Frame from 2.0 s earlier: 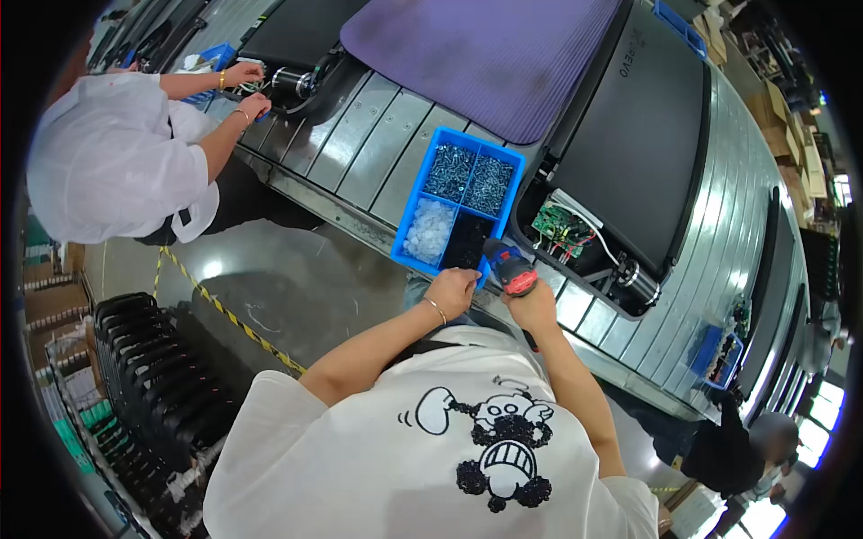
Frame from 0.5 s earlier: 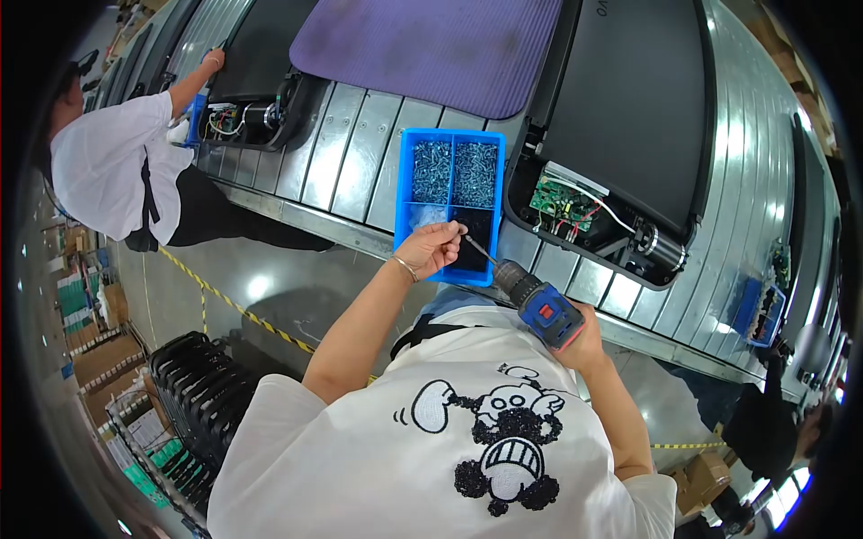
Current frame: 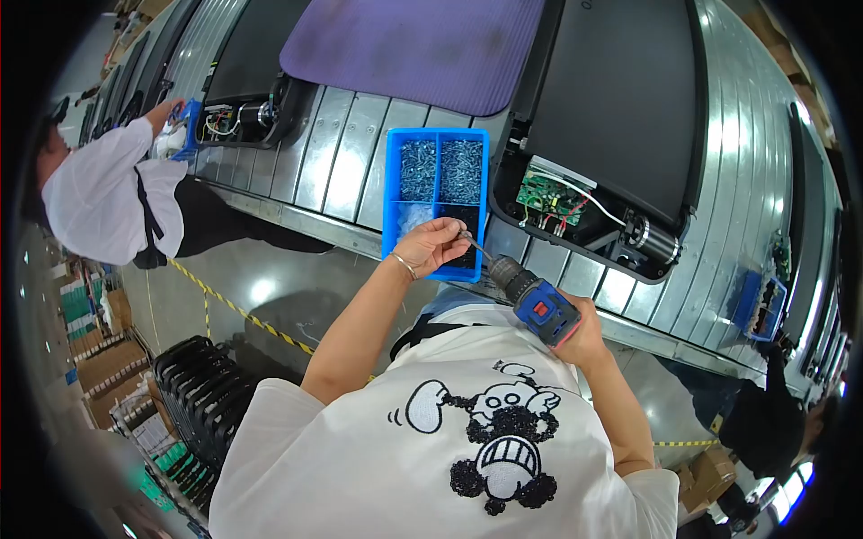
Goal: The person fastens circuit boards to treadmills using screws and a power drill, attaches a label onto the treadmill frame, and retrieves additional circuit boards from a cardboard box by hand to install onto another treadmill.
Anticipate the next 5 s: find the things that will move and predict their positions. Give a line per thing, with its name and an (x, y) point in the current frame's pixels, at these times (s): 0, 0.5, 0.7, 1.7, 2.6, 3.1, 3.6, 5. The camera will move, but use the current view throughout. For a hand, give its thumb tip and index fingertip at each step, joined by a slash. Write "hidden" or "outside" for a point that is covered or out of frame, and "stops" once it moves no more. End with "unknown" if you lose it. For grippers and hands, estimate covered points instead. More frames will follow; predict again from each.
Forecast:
blue and red cordless drill: (539, 305) (588, 324) (612, 314) (617, 279) (611, 262) (605, 242) stops
small black screw: (465, 234) (563, 235) (600, 223) (602, 208) hidden hidden hidden hidden
left hand: (454, 224)/(462, 228) (542, 209)/(541, 231) (562, 191)/(554, 199) (573, 207)/(571, 194) (575, 208)/(571, 195) (576, 207)/(572, 195) (578, 206)/(577, 191) (580, 206)/(571, 198)
right hand: (534, 326)/(537, 301) (580, 340)/(593, 319) (595, 332)/(605, 319) (608, 298)/(617, 287) (610, 282)/(618, 278) (611, 262)/(626, 263) (616, 256)/(629, 263) (615, 253)/(628, 261)

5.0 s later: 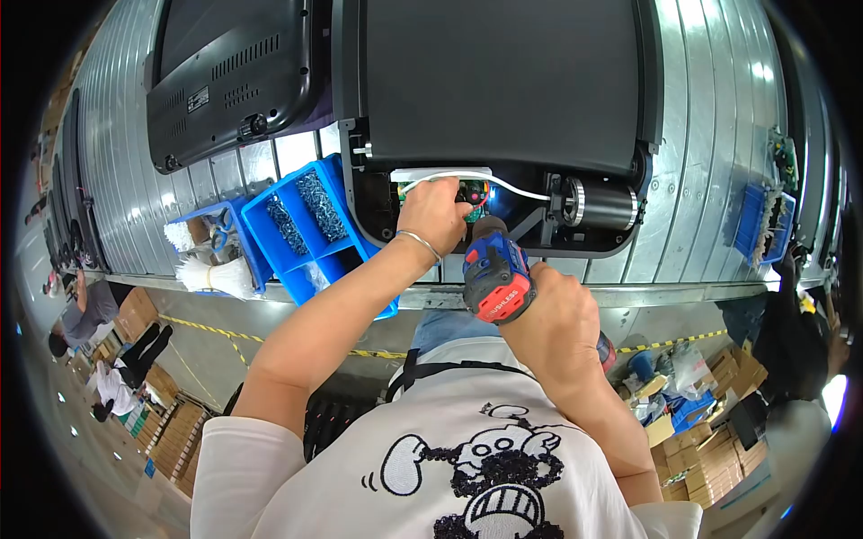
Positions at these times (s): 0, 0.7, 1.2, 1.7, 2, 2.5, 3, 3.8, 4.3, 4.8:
blue and red cordless drill: (496, 275) (538, 307) (553, 382) (560, 374) (513, 375) (439, 284) (430, 253) (585, 332) (661, 321) (690, 227)
small black screw: hidden hidden (459, 324) (457, 333) (420, 292) (397, 252) hidden hidden hidden hidden
left hand: (466, 208)/(454, 198) (457, 209)/(447, 206) (442, 315)/(464, 306) (444, 325)/(468, 315) (410, 280)/(434, 280) (391, 244)/(401, 250) (407, 245)/(417, 249) (422, 281)/(426, 277) (465, 208)/(457, 199) (494, 302)/(489, 297)
right hand: (506, 296)/(531, 297) (534, 347)/(553, 324) (545, 422)/(548, 402) (549, 416)/(551, 399) (498, 404)/(505, 388) (414, 319)/(432, 296) (409, 291)/(431, 271) (578, 371)/(581, 356) (651, 353)/(661, 341) (704, 257)/(721, 244)

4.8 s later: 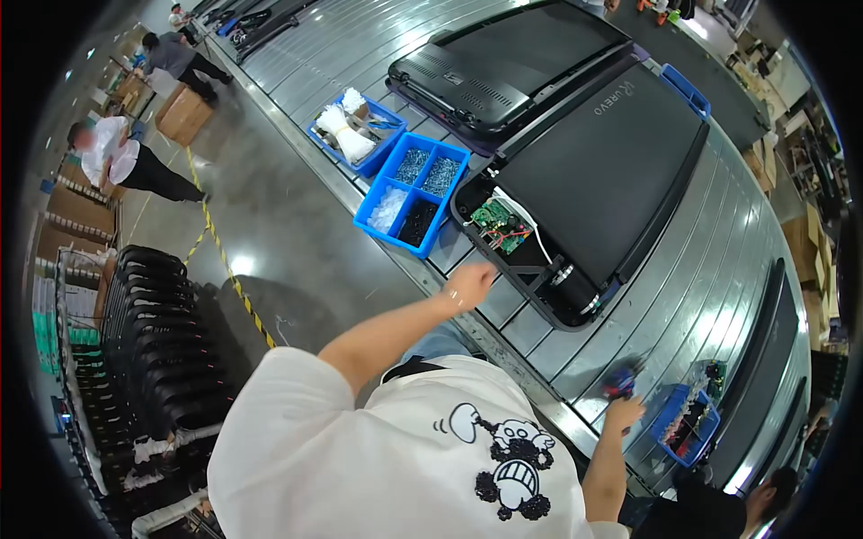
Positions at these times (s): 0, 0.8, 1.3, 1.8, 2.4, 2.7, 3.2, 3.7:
blue and red cordless drill: (620, 384) (644, 373) (644, 373) (644, 373) (644, 373) (644, 373) (643, 370) (681, 369)
blue four-compartment screw tray: (413, 193) (413, 193) (418, 196) (417, 195) (408, 259) (441, 317) (536, 398) (584, 396)
left hand: (490, 279)/(487, 278) (389, 246)/(393, 252) (393, 234)/(391, 238) (397, 235)/(396, 235) (396, 297)/(400, 293) (420, 360)/(423, 354) (489, 429)/(491, 426) (540, 425)/(542, 424)
right hand: (624, 401)/(643, 394) (505, 227)/(507, 217) (505, 233)/(509, 221) (503, 230)/(506, 211) (561, 392)/(581, 374) (630, 399)/(655, 397) (635, 402)/(650, 400) (675, 407)/(694, 395)

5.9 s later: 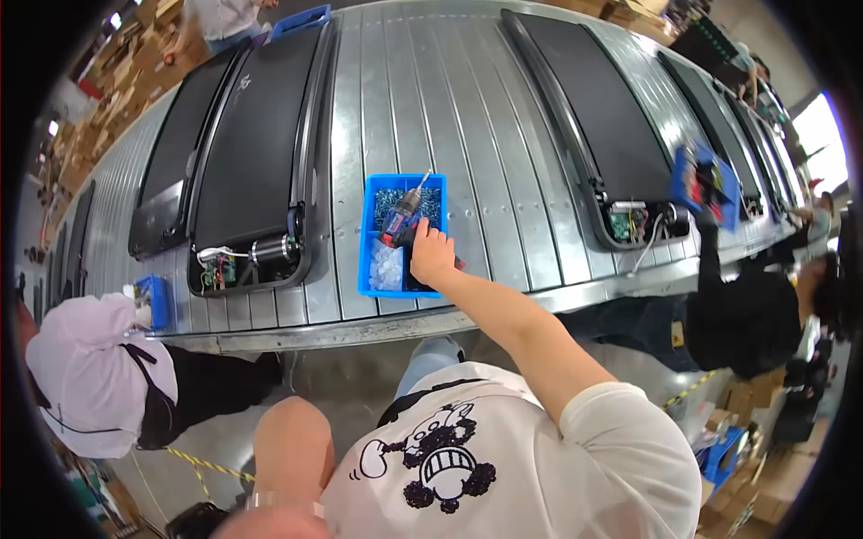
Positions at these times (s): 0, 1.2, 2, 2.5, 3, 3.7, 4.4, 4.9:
blue and red cordless drill: hidden (625, 238) (614, 227) (650, 246) (668, 252) (684, 263) (682, 257) (674, 236)
blue four-compartment screw tray: (405, 236) (565, 218) stops
small silver screw: hidden hidden hidden (583, 217) (608, 213) (647, 229) (651, 236) hidden

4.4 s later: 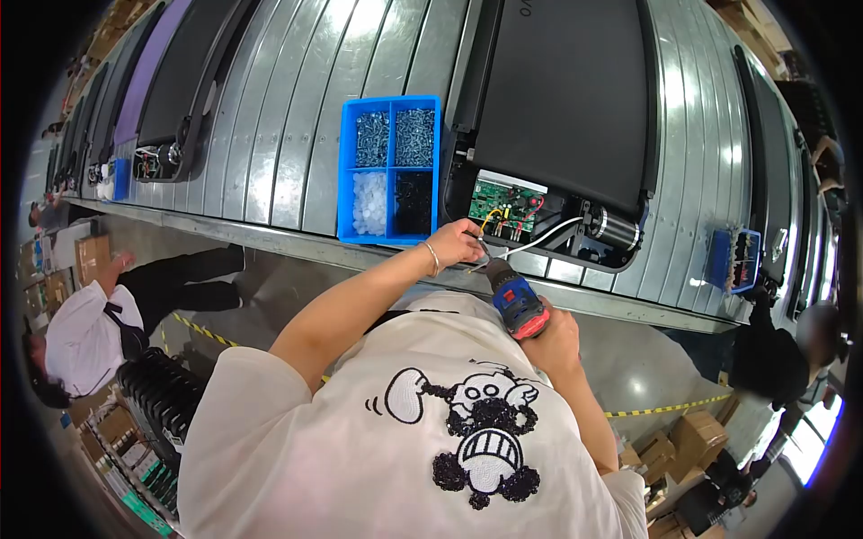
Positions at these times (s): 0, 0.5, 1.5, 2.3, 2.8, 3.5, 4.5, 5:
blue and red cordless drill: (516, 302) (513, 265) (506, 259) (491, 279) (459, 253) (486, 279) (555, 321) (589, 299)
small black screw: hidden hidden hidden hidden hidden hidden (493, 250) (567, 223)
left hand: (477, 255)/(480, 237) (489, 221)/(479, 217) (485, 220)/(477, 216) (439, 162)/(436, 167) (400, 202)/(404, 212) (398, 210)/(402, 204) (487, 237)/(493, 233) (530, 209)/(528, 196)
right hand: (518, 326)/(532, 304) (514, 291)/(533, 285) (518, 286)/(528, 266) (498, 300)/(503, 274) (463, 278)/(472, 262) (491, 307)/(495, 274) (562, 342)/(567, 311) (581, 318)/(592, 303)

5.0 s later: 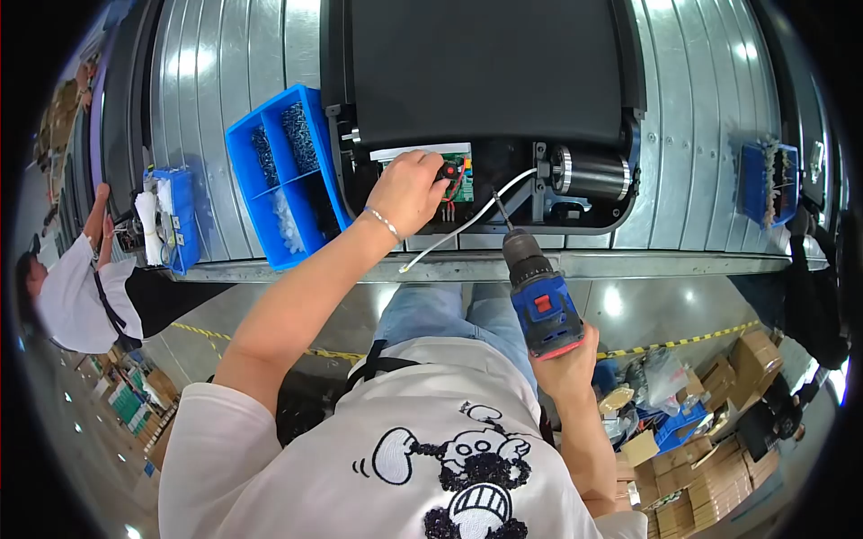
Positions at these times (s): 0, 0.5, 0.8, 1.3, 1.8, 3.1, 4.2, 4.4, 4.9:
blue and red cordless drill: (542, 303) (519, 282) (509, 276) (492, 258) (473, 236) (522, 386) (396, 246) (371, 234) (383, 205)
small black screw: (495, 194) (480, 182) (479, 179) hidden hidden hidden hidden hidden hidden
small black screw: hidden hidden hidden hidden hidden (422, 285) (350, 191) hidden hidden
left hand: (445, 183)/(438, 166) (447, 185)/(445, 169) (448, 182)/(444, 164) (447, 183)/(445, 166) (449, 183)/(444, 171) (407, 268)/(426, 270) (326, 167)/(339, 156) (321, 180)/(331, 169) (347, 263)/(351, 253)
right hand: (530, 332)/(548, 308) (506, 308)/(525, 289) (507, 300)/(527, 274) (498, 288)/(522, 273) (492, 256)/(519, 257) (521, 411)/(526, 385) (394, 273)/(416, 255) (373, 258)/(397, 240) (391, 229)/(413, 201)

